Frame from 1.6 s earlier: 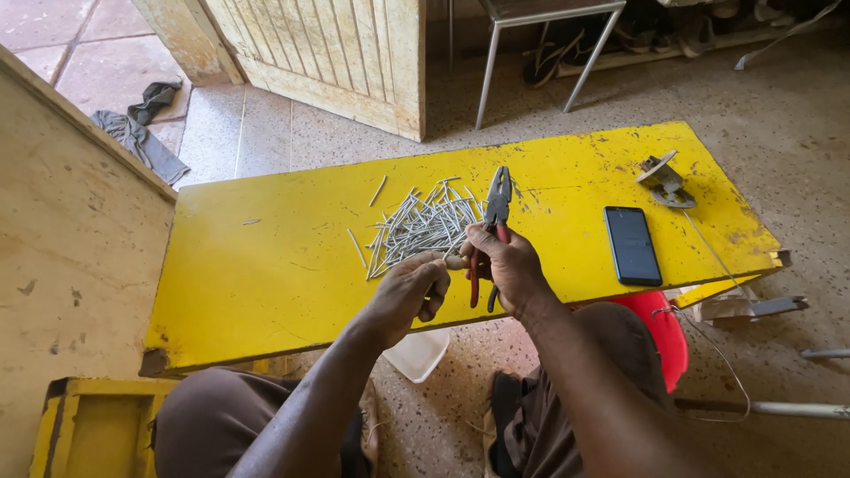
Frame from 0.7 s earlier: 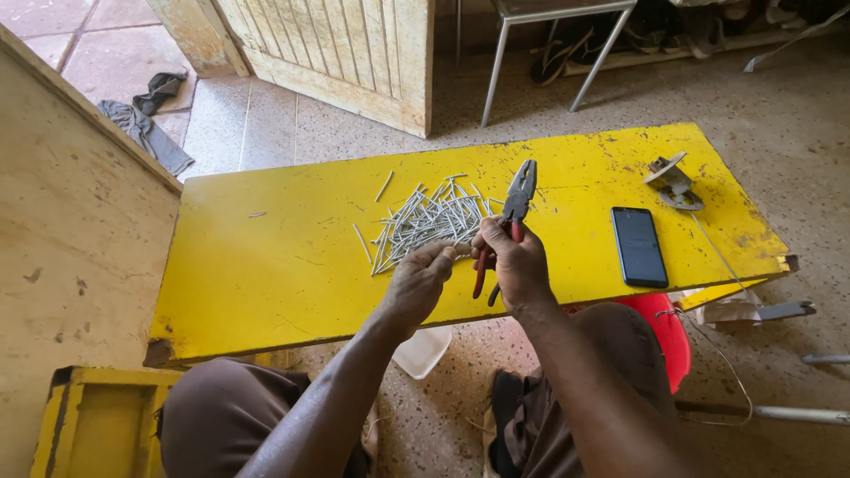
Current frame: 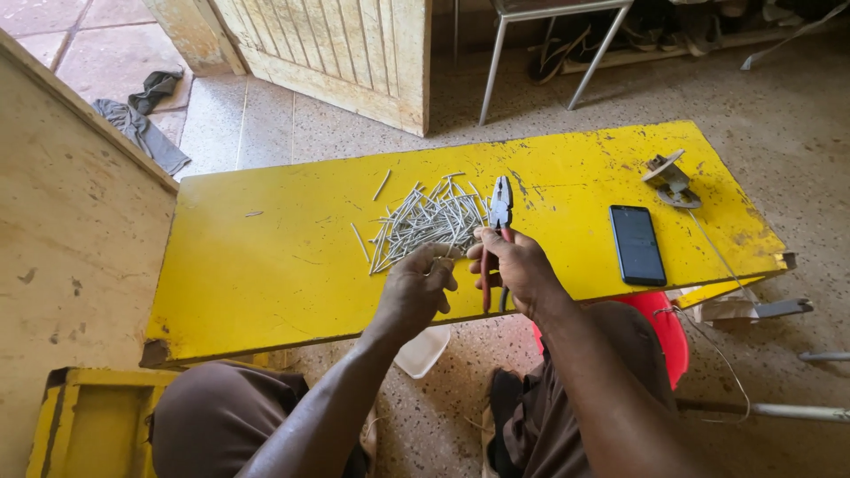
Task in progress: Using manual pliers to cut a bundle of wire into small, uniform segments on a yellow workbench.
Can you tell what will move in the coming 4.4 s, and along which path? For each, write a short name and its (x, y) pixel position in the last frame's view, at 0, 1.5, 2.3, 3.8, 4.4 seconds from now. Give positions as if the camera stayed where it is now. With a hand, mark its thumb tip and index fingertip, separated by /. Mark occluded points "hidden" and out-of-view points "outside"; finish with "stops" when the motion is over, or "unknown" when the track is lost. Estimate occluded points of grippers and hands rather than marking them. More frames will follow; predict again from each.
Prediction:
red-handled pliers: (498, 232) (472, 264) (467, 265) (471, 262) (457, 266)
bent silver wire lengths: (449, 258) (433, 252) (433, 252) (379, 234) (410, 237)
left hand: (448, 264)/(460, 253) (427, 247)/(433, 268) (426, 241)/(417, 283) (415, 247)/(402, 239) (430, 247)/(431, 251)
right hand: (486, 228)/(481, 237) (459, 273)/(467, 300) (453, 277)/(461, 300) (459, 271)/(460, 298) (452, 279)/(457, 297)

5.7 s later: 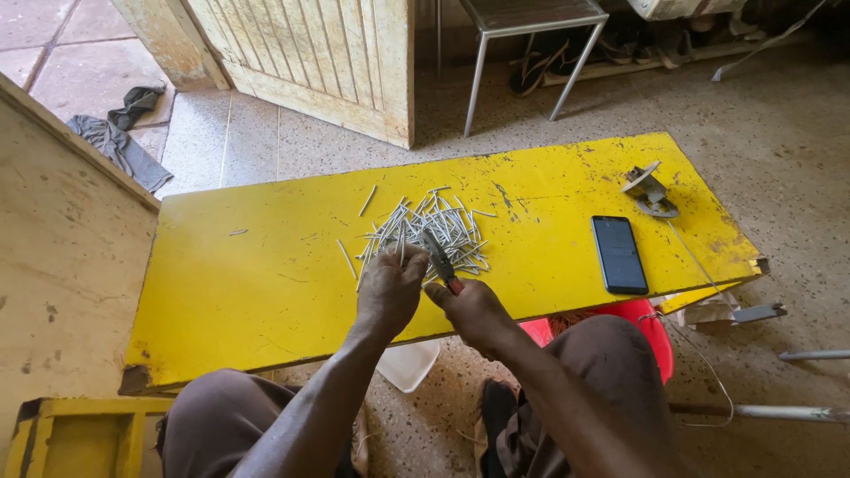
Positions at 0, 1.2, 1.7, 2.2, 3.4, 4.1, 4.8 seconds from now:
red-handled pliers: (446, 271) (472, 252) (474, 245) (474, 252) (454, 267) (433, 279) (427, 285)
bent silver wire lengths: (402, 248) (442, 275) (449, 285) (417, 287) hidden hidden (397, 249)
left hand: (420, 253)/(428, 256) (433, 293)/(433, 270) (447, 289)/(432, 296) (408, 249)/(419, 260) (329, 216)/(350, 242) (335, 209)/(350, 246) (380, 210)/(400, 243)
right hand: (431, 284)/(442, 305) (452, 267)/(457, 271) (452, 255)/(453, 256) (447, 260)/(450, 263) (446, 284)/(443, 275) (451, 335)/(434, 305) (435, 320)/(429, 313)

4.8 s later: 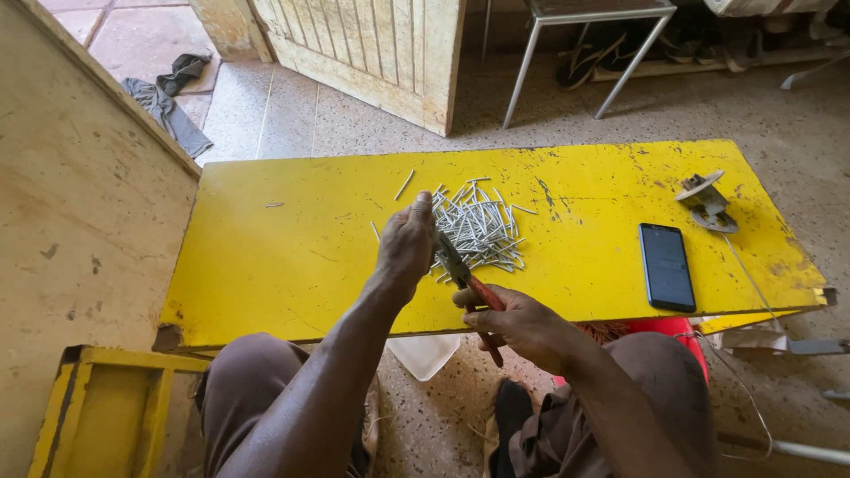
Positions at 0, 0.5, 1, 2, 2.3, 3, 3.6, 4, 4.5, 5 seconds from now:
red-handled pliers: (462, 276) (458, 277) (460, 275) (473, 265) (473, 265) (473, 258) (472, 258) (469, 258) (467, 256) (475, 251)
bent silver wire lengths: (434, 236) (440, 215) (442, 215) (445, 215) (449, 220) (448, 216) (448, 230) hidden hidden hidden
left hand: (421, 194)/(438, 230) (437, 194)/(451, 234) (456, 204)/(455, 246) (435, 218)/(449, 211) (433, 233)/(445, 195) (439, 224)/(449, 216) (453, 235)/(459, 241) (450, 238)/(449, 244) (442, 238)/(450, 239) (457, 233)/(453, 235)
right hand: (468, 314)/(460, 305) (452, 302)/(465, 297) (450, 295)/(456, 317) (464, 295)/(458, 300) (462, 297)/(461, 306) (465, 289)/(462, 296) (456, 279)/(468, 291) (448, 274)/(469, 301) (460, 279)/(465, 297) (465, 280)/(474, 297)

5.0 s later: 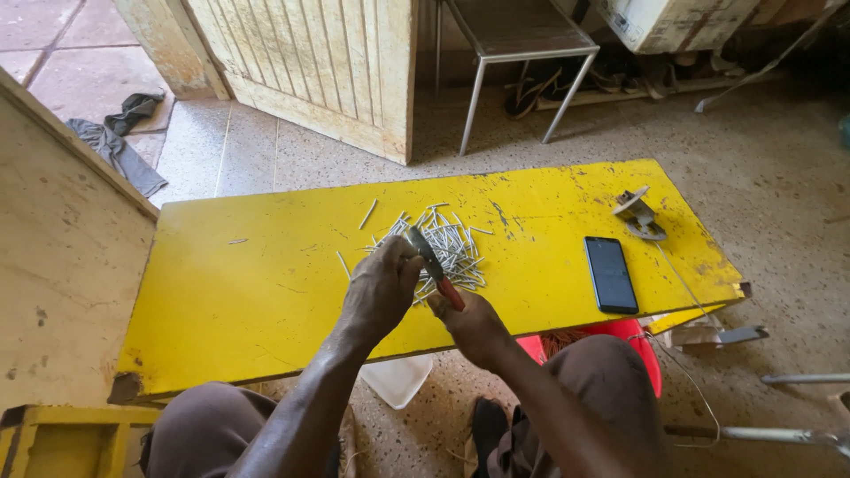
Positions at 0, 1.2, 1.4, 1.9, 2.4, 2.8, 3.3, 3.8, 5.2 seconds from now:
red-handled pliers: (437, 274) (437, 276) (430, 280) (425, 282) (440, 277) (423, 289) (430, 291) stops
left hand: (419, 258)/(415, 260) (393, 253)/(401, 254) (396, 251)/(405, 254) (386, 258)/(388, 260) (390, 253)/(390, 260) (394, 258)/(407, 235) (395, 252)/(400, 265) (395, 253)/(406, 251) (394, 258)/(405, 259)
right hand: (430, 302)/(440, 318) (429, 302)/(430, 313) (422, 308)/(427, 318) (420, 313)/(429, 309) (427, 290)/(437, 322) (434, 312)/(405, 325) (442, 323)/(415, 318) (438, 316)/(435, 322) (432, 320)/(433, 324)

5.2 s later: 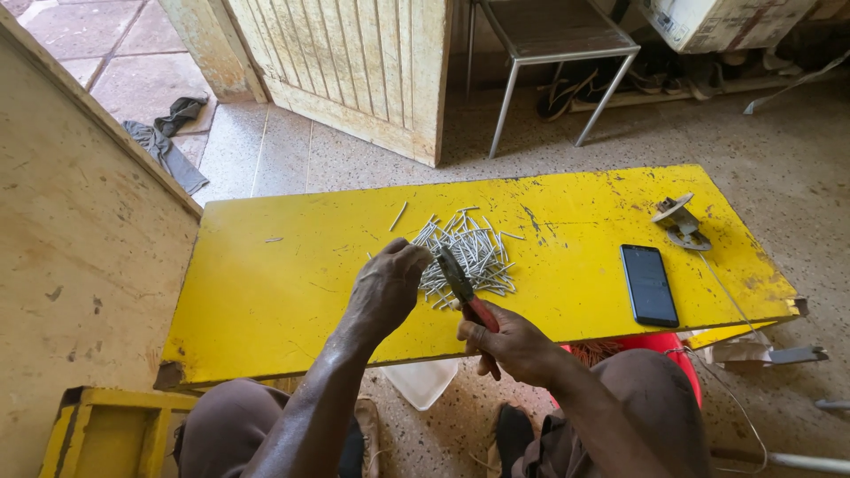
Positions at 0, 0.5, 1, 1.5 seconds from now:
left hand: (423, 260)/(434, 261) (426, 263)/(434, 265) (422, 272)/(434, 267) (425, 264)/(415, 291)

